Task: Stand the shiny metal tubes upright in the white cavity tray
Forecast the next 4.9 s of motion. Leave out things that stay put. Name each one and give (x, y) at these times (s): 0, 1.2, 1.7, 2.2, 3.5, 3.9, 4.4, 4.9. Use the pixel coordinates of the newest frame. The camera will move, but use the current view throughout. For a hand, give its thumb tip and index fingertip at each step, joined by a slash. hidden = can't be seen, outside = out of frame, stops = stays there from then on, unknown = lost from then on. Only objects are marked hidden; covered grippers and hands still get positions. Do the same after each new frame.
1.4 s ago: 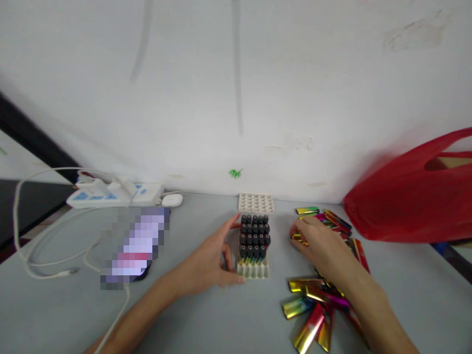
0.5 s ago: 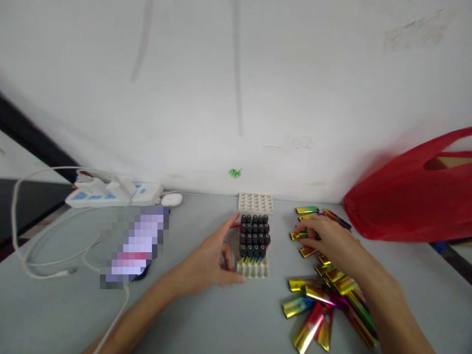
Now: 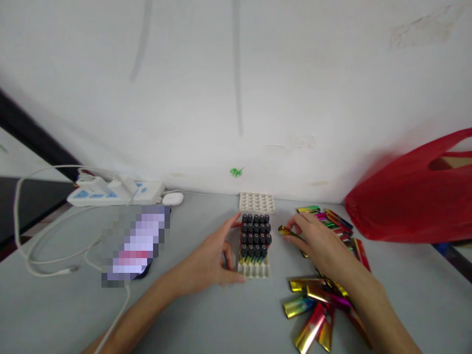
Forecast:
green-gold shiny metal tube: (287, 231) (294, 220) (298, 218) (298, 221) (287, 233) (286, 234) (285, 236) (283, 239)
right hand: (288, 234)/(290, 233) (294, 210)/(281, 224) (298, 207)/(285, 220) (296, 207)/(293, 221) (283, 215)/(289, 248) (282, 215)/(285, 247) (278, 220)/(285, 250) (276, 224)/(285, 251)

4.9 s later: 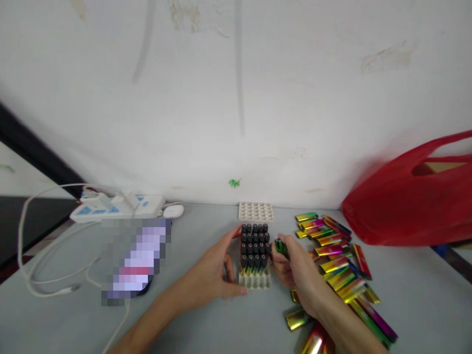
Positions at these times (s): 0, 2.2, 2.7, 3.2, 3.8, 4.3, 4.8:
green-gold shiny metal tube: (282, 248) (289, 239) (288, 240) (284, 244) (274, 260) (271, 263) (270, 264)
right hand: (274, 233)/(285, 260) (293, 220)/(282, 248) (285, 220)/(276, 234) (278, 224)/(276, 238) (274, 261)/(280, 253) (268, 266)/(273, 260) (279, 243)/(283, 245)

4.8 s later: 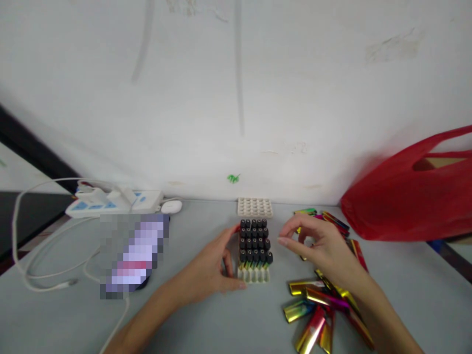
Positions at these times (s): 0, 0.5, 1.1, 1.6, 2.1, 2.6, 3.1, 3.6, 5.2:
red-gold shiny metal tube: hidden (312, 250) (285, 236) (290, 221) (298, 218) (308, 221) (304, 229) (290, 237) hidden
left hand: (247, 289)/(239, 227) (247, 290)/(239, 227) (247, 289)/(240, 227) (247, 290)/(240, 227) (248, 289)/(241, 225) (248, 289)/(240, 218) (247, 288)/(239, 216) (248, 286)/(237, 215) (247, 285)/(240, 217)
right hand: (277, 239)/(281, 240) (309, 257)/(302, 249) (277, 240)/(283, 241) (291, 212)/(289, 214) (294, 218)/(296, 219) (307, 210)/(306, 232) (306, 204)/(311, 246) (281, 220)/(294, 251) unknown

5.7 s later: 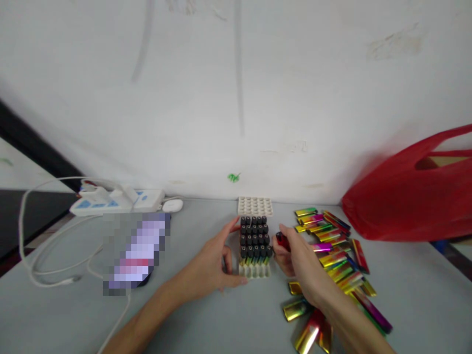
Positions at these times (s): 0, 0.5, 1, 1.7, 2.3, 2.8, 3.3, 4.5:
red-gold shiny metal tube: hidden (288, 229) (287, 223) (255, 260) (245, 274) (245, 268) stops
magenta-gold shiny metal tube: (322, 248) (322, 248) (322, 248) (322, 248) (322, 248) (322, 248) (322, 248) (286, 236)

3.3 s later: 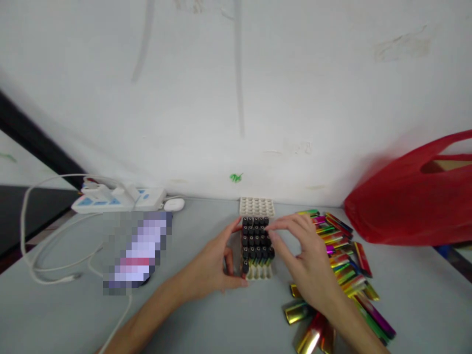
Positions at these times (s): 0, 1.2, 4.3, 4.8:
magenta-gold shiny metal tube: (330, 250) (288, 238) hidden hidden
right hand: (273, 233)/(267, 233) (283, 228)/(291, 234) unknown

